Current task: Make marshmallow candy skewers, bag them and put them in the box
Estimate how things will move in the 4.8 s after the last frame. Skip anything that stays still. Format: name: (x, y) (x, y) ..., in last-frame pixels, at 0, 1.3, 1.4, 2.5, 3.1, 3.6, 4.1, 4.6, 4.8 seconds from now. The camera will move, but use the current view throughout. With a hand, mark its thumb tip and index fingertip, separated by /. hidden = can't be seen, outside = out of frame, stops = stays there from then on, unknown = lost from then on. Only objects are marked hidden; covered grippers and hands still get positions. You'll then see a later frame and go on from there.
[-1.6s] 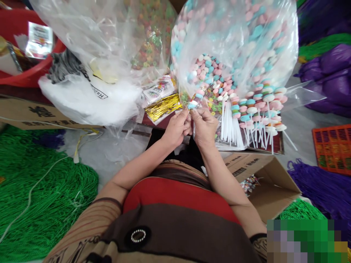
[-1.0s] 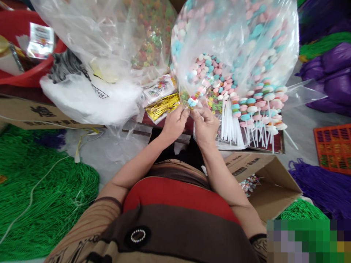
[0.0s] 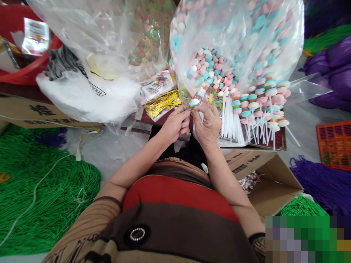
bagged marshmallow skewer: (199, 96) (193, 102) (193, 102) (201, 98) (208, 120) (195, 136) (201, 149) (265, 165) (281, 190)
left hand: (191, 110)/(190, 112) (188, 118)/(186, 122) (189, 118)/(188, 121) (192, 107)/(193, 106) (200, 112)/(215, 108) (198, 94)/(194, 134) (203, 143)/(208, 141) (207, 142)/(219, 138) (198, 132)/(207, 130)
right hand: (193, 109)/(192, 109) (187, 117)/(184, 113) (188, 118)/(186, 117) (193, 104)/(195, 114) (213, 93)/(211, 96) (201, 114)/(197, 118) (205, 125)/(207, 126) (273, 155)/(276, 153) (290, 177)/(287, 176)

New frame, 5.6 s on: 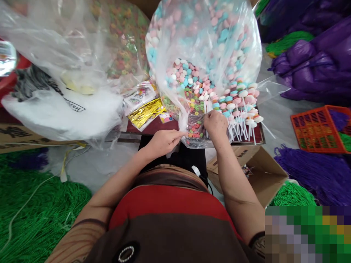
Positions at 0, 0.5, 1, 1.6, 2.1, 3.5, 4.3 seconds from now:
clear printed candy bag: (167, 117) (167, 117) (167, 117) (166, 113) (168, 113) (173, 106) (186, 123)
left hand: (179, 137)/(187, 134) (167, 119)/(170, 121) (164, 116)/(162, 118) (164, 115)/(164, 112) (164, 110)/(163, 113) (165, 100)/(168, 104) (184, 126)/(174, 129)
right hand: (208, 115)/(208, 116) (208, 117)/(208, 118) (205, 116)/(206, 115) (211, 115)/(213, 108) (170, 121)/(165, 118) (176, 119)/(173, 111) (195, 109)/(197, 122)

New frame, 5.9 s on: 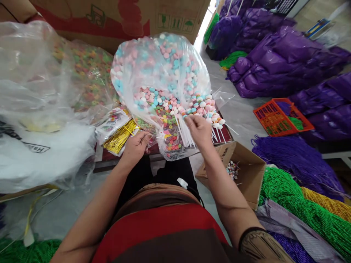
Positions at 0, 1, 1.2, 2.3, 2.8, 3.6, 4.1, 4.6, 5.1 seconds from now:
pastel marshmallow skewer: hidden (194, 115) (188, 127) (173, 140) (173, 137) (174, 132) (172, 143) (167, 145) (168, 146)
clear printed candy bag: (151, 139) (150, 130) (148, 131) (140, 133) (135, 136) (143, 145) (148, 146) (150, 144) (154, 146)
left hand: (152, 136)/(151, 140) (144, 133)/(145, 136) unknown
right hand: (185, 117)/(183, 122) (206, 121)/(206, 125) (200, 135)/(201, 137) (192, 141)/(191, 142) unknown

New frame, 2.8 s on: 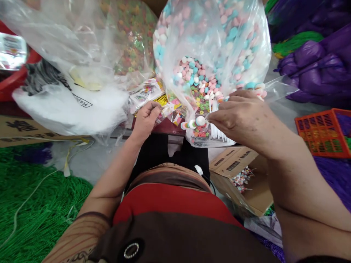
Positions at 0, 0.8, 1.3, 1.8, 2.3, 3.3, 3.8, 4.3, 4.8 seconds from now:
pastel marshmallow skewer: (208, 121) (214, 115) (205, 127) (198, 128) (196, 130) (213, 110) (196, 115) (197, 112) (194, 114)
clear printed candy bag: (166, 111) (174, 121) (179, 124) (181, 122) (184, 126) (200, 67) (183, 65) (184, 78) (187, 68)
left hand: (160, 106)/(159, 109) (167, 118)/(168, 120) (175, 118)/(175, 122) (178, 118)/(178, 121) (181, 122)/(182, 124) (205, 136)/(208, 125) (196, 84)/(207, 84) (201, 92)/(200, 101) (203, 99)/(204, 69)

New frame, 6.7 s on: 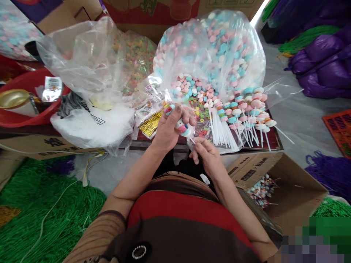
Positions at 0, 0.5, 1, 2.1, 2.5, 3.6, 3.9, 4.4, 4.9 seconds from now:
pastel marshmallow skewer: (179, 123) (179, 115) (195, 107) (183, 114) (184, 113) (186, 132) (155, 109) (138, 102) (169, 109)
clear printed candy bag: (166, 104) (177, 113) (195, 107) (182, 112) (184, 110) (187, 134) (154, 108) (136, 97) (170, 105)
left hand: (181, 99)/(180, 115) (183, 115)/(187, 110) (197, 132)/(199, 129) (184, 117)/(193, 114) (197, 126)/(194, 137) (190, 136)/(184, 141) (156, 116)/(156, 125) (144, 111)/(148, 121) (166, 123)/(165, 130)
right hand: (196, 142)/(193, 144) (193, 142)/(189, 144) (199, 137)/(194, 145) (192, 141)/(190, 145) (189, 143)/(187, 148) (186, 121)/(189, 118) (164, 117)/(165, 114) (167, 119)/(167, 122) (168, 124)/(168, 128)

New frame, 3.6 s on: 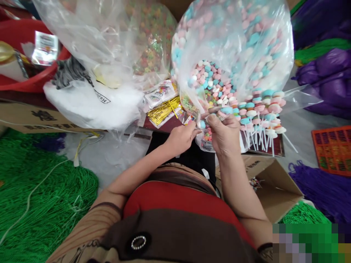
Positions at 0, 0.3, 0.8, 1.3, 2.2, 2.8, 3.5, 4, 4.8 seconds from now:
pastel marshmallow skewer: (202, 126) (171, 95) (153, 84) (185, 98) (200, 110) (195, 103) (168, 108) (182, 109) (291, 183)
clear printed candy bag: (203, 129) (171, 94) (152, 77) (187, 94) (205, 105) (198, 100) (168, 106) (181, 106) hidden
gold twist tie: hidden hidden (172, 110) (180, 113) (189, 120) (187, 113) (180, 136) (190, 130) hidden
left hand: (205, 131)/(195, 135) (172, 104)/(169, 114) (159, 96)/(160, 108) (178, 113)/(176, 121) (190, 118)/(185, 131) (188, 112)/(185, 121) (147, 85)/(188, 120) (185, 117)/(192, 118) (180, 119)/(182, 119)
right hand: (209, 114)/(209, 111) (179, 106)/(179, 103) (176, 109)/(175, 112) (181, 115)/(179, 119) (188, 123)/(187, 124) (189, 113)/(187, 116) (188, 123)/(182, 125) (193, 126)/(189, 129) (290, 177)/(299, 182)

